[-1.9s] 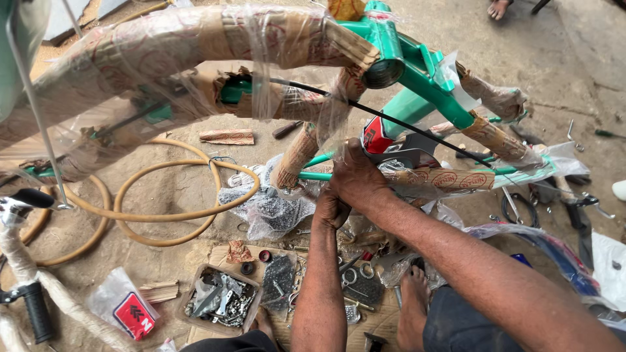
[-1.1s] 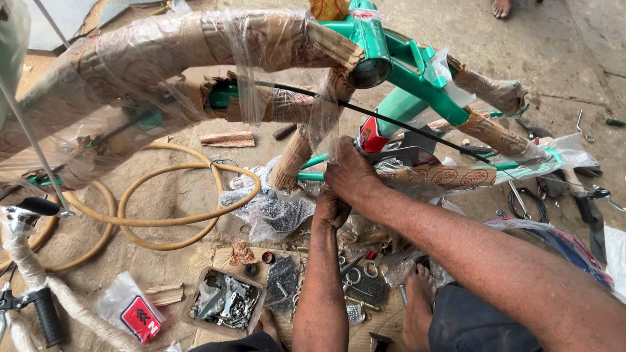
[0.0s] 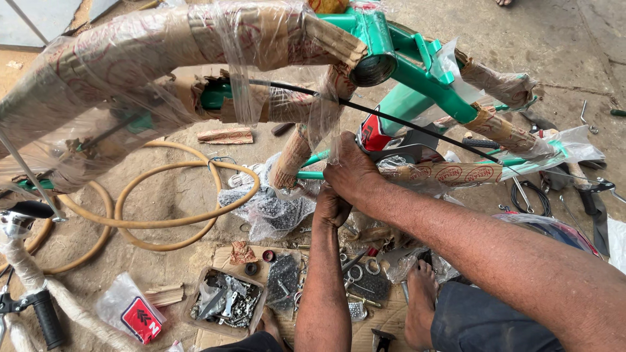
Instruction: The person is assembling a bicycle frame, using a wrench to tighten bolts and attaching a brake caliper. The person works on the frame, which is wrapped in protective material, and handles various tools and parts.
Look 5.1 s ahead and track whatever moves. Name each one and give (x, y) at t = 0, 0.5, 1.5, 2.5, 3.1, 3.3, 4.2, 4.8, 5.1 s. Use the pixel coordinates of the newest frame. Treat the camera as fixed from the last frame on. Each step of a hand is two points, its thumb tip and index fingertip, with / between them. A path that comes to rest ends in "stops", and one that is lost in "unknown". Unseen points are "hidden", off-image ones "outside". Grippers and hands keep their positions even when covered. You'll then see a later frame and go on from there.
right hand: (352, 178)/(350, 173) (355, 181)/(341, 168) (363, 188)/(337, 161) (368, 181)/(362, 172) (365, 180)/(351, 166) (362, 182)/(344, 164) (364, 185)/(350, 170) (353, 178)/(351, 170) (347, 174)/(336, 162)

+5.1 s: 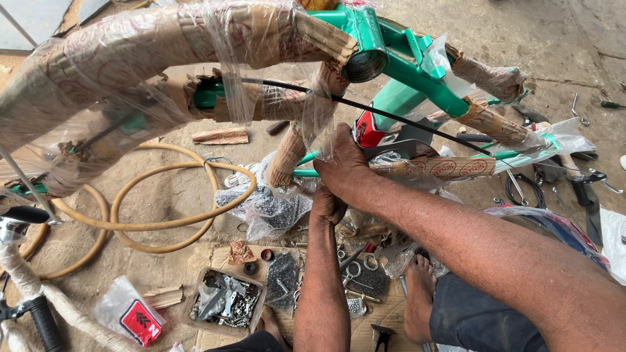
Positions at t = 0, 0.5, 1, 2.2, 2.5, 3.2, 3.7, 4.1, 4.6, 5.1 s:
right hand: (343, 171)/(332, 159) (350, 176)/(345, 166) (356, 173)/(357, 167) (350, 175)/(333, 158) (355, 175)/(345, 164) (358, 175)/(350, 165) (352, 166)/(351, 160) (369, 186)/(350, 165) (348, 208)/(349, 202) (351, 193)/(348, 190)

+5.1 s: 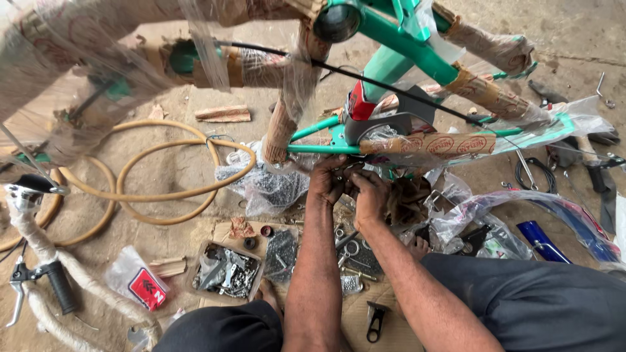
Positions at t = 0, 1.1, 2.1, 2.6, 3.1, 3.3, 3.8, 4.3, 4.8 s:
black brake caliper: (351, 171) (352, 158) (341, 149) (350, 157) (359, 161) stops
small silver nut: hidden (318, 186) (325, 162) (329, 150) (332, 146) (334, 144) (337, 140) (339, 138) hidden
left hand: (345, 152)/(347, 141) (305, 156)/(320, 150) (309, 143)/(310, 136) (329, 154)/(331, 141) (336, 137)/(335, 126) (344, 141)/(349, 131) stops
right hand: (356, 175)/(354, 172) (343, 157)/(347, 153) (334, 148)/(339, 144) (343, 158)/(341, 154) (347, 158)/(349, 163) (351, 159)/(353, 162) (354, 161)/(356, 162) stops

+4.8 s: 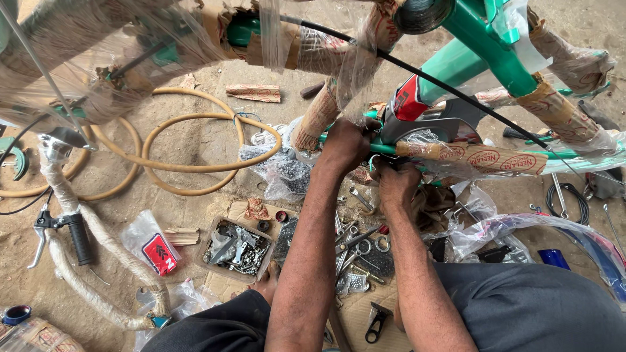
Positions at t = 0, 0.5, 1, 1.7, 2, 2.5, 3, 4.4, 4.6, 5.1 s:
black brake caliper: (385, 161) (386, 162) (384, 161) (385, 162) (385, 162) (386, 162) (385, 162) (362, 151) (366, 151) (380, 152)
left hand: (371, 136)/(378, 129) (375, 137)/(378, 128) (374, 133)/(377, 123) (375, 134)/(377, 126) (375, 137)/(379, 126) (376, 138)/(364, 137) (375, 138)/(373, 132) (348, 121)/(346, 116) (349, 122)/(353, 113) (364, 121)/(365, 113)
right hand: (377, 160)/(380, 159) (377, 160)/(379, 159) (376, 159)/(377, 162) (377, 159)/(379, 159) (377, 158)/(380, 157) (378, 161)/(380, 161) (377, 161)/(379, 163) (355, 148)/(361, 150) (357, 151)/(364, 151) (369, 151)/(372, 150)

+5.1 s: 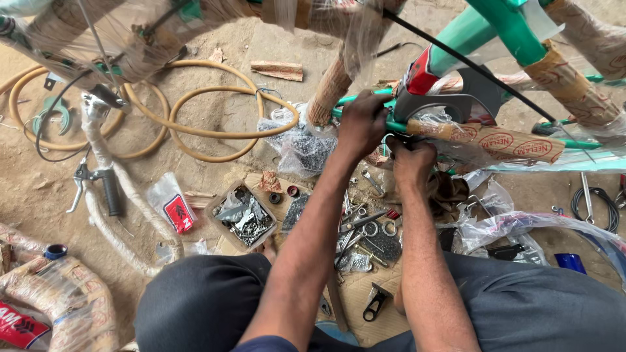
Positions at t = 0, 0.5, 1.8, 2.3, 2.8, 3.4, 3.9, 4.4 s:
silver open-end wrench: (347, 203) (347, 203) (413, 174) (391, 148) (397, 156) (345, 147) (425, 169) (390, 170)
left hand: (386, 108)/(388, 100) (362, 128)/(365, 127) (422, 160)/(417, 137) (416, 155)/(417, 149) (420, 159)/(424, 155) (370, 148)/(407, 139) (407, 140)/(415, 132) (402, 125)/(402, 108)
right hand: (389, 140)/(392, 139) (372, 184)/(382, 177) (426, 190)/(414, 200) (389, 161)/(384, 165) (396, 173)/(391, 173) (342, 153)/(339, 158) (419, 185)/(422, 188) (392, 194)/(394, 198)

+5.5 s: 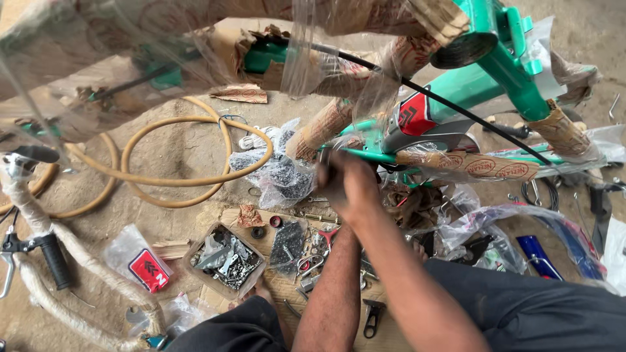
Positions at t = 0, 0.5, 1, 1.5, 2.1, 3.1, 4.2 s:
silver open-end wrench: (324, 162) (342, 146) (337, 152) (360, 159) (350, 167) (333, 146) (326, 159)
left hand: (362, 154)/(362, 148) (373, 166)/(368, 154) (380, 167)/(371, 147) (372, 152)/(374, 153) (373, 159)/(377, 157) (367, 158)/(371, 162) (341, 185)/(337, 176)
right hand: (337, 149)/(329, 153) (350, 147)/(344, 149) (348, 145)/(343, 152) (359, 162)/(356, 169) (352, 174)/(346, 176) (340, 146)/(335, 146) (339, 148)/(333, 152)

